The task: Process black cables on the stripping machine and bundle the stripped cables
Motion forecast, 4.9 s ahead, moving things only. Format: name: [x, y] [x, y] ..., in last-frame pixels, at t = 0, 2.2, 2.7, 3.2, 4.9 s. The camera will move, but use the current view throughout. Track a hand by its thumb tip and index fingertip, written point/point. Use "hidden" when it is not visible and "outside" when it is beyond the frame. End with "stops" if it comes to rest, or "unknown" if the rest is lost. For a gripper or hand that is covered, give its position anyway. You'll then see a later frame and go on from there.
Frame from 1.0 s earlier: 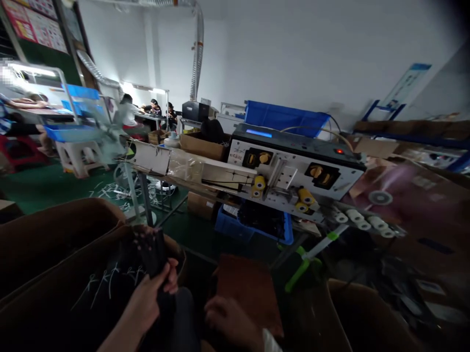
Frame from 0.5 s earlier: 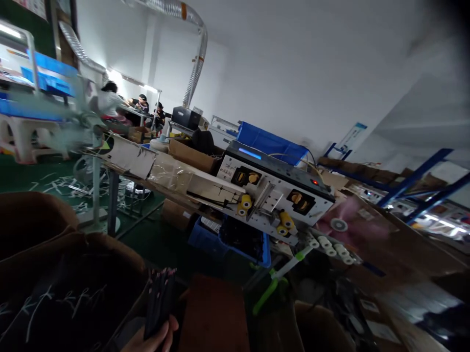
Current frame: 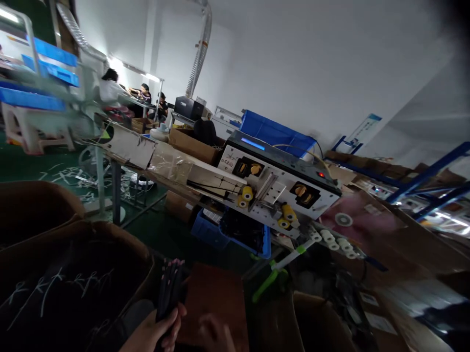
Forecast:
bundle of black stripped cables: [170, 295] [150, 292] [167, 296] [182, 300] [168, 294]
small bunch of black cables: [214, 190] [207, 206] [196, 302] hidden hidden
left hand: [180, 305]/[184, 315] [167, 300]/[172, 303] unknown

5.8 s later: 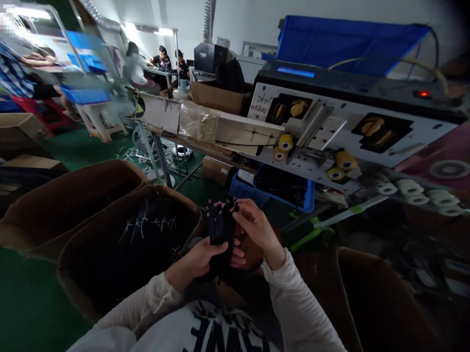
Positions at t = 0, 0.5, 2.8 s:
right hand: [234, 215]/[231, 213] [238, 219]/[236, 200] [287, 334]/[290, 337]

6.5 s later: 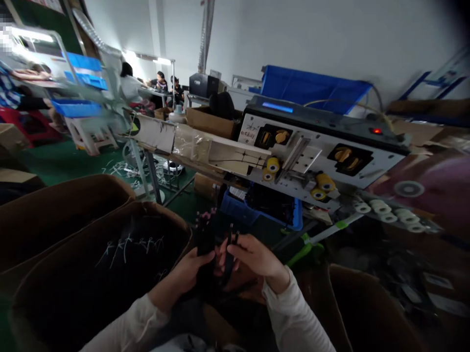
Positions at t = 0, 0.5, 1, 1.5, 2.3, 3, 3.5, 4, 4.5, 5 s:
bundle of black stripped cables: [206, 246] [215, 254] [214, 255] [215, 256] [209, 252] [202, 251] [196, 246] [211, 251] stops
small bunch of black cables: hidden [234, 167] [234, 167] [234, 167] [234, 167] [235, 167] [232, 196] [226, 261] [220, 253] hidden
left hand: [217, 255]/[218, 256] [222, 261]/[228, 260] [222, 265]/[226, 264] [223, 267]/[228, 265] [218, 266]/[224, 260] [212, 266]/[215, 264] [207, 260]/[211, 258] [220, 258]/[222, 254] [220, 260]/[225, 258] [220, 263]/[225, 262]
right hand: [227, 246]/[220, 253] [226, 231]/[222, 232] [225, 238]/[225, 235] [228, 234]/[230, 212] [239, 204]/[240, 193] [250, 170]/[248, 166] unknown

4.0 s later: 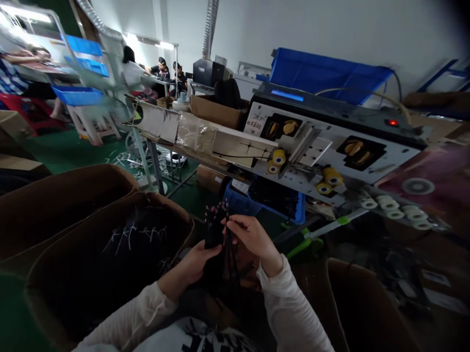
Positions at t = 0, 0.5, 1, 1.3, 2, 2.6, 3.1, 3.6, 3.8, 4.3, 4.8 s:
bundle of black stripped cables: [214, 240] [215, 242] [215, 242] [215, 242] [215, 242] [212, 240] [208, 238] [204, 237] [204, 233] [215, 241] [215, 239]
small bunch of black cables: [230, 249] [224, 241] hidden hidden hidden hidden hidden hidden hidden hidden hidden
small bunch of black cables: [239, 156] [239, 156] [239, 156] [239, 156] [239, 156] [239, 156] [241, 157] [240, 160] [221, 202] [223, 243] hidden
left hand: [223, 246]/[224, 243] [223, 248]/[228, 247] [222, 251]/[228, 250] [223, 252]/[228, 251] [223, 254]/[229, 251] [220, 255]/[224, 255] [217, 253]/[220, 254] [213, 250]/[217, 250] [213, 247]/[216, 246] [223, 247]/[227, 244] [223, 248]/[225, 249]
right hand: [228, 223]/[220, 225] [230, 214]/[224, 210] [229, 218]/[230, 198] [229, 219]/[230, 198] [228, 218]/[228, 205] [250, 180]/[249, 175] [252, 163]/[251, 162] [255, 163]/[248, 160] [230, 209]/[224, 209] [223, 225]/[229, 234] [225, 218]/[227, 222]

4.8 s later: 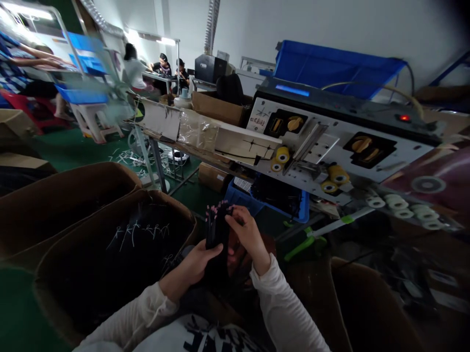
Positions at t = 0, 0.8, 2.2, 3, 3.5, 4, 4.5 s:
small bunch of black cables: [239, 156] [239, 156] [227, 237] hidden hidden hidden hidden
left hand: [225, 246]/[227, 248] [223, 248]/[225, 246] [229, 248]/[230, 246] [230, 258]/[231, 255] [231, 262]/[232, 262] [222, 256]/[223, 257] [220, 253]/[221, 257]
right hand: [227, 216]/[229, 221] [243, 188]/[243, 179] [227, 226]/[225, 227] [228, 228]/[229, 205] [233, 228]/[233, 209] [255, 175]/[254, 171] [256, 166]/[257, 166]

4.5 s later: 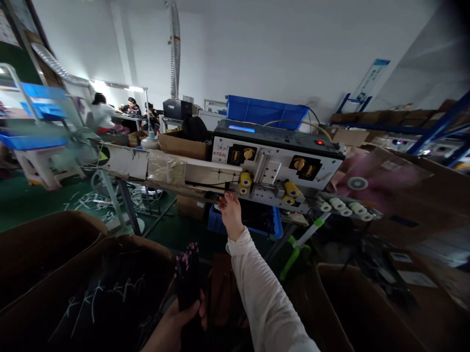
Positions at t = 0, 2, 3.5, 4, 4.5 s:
bundle of black stripped cables: [188, 284] [183, 280] [175, 283] [185, 271] [227, 281]
small bunch of black cables: [209, 186] [209, 186] [211, 186] [211, 289] [244, 281]
left hand: [201, 299]/[203, 303] [196, 306]/[195, 298] [188, 297]/[193, 292] [200, 280]/[200, 280] [242, 303]/[235, 298]
right hand: [225, 193]/[227, 193] [234, 211]/[228, 207] [228, 186]/[225, 188] [211, 271]/[204, 278] [236, 269]/[231, 264]

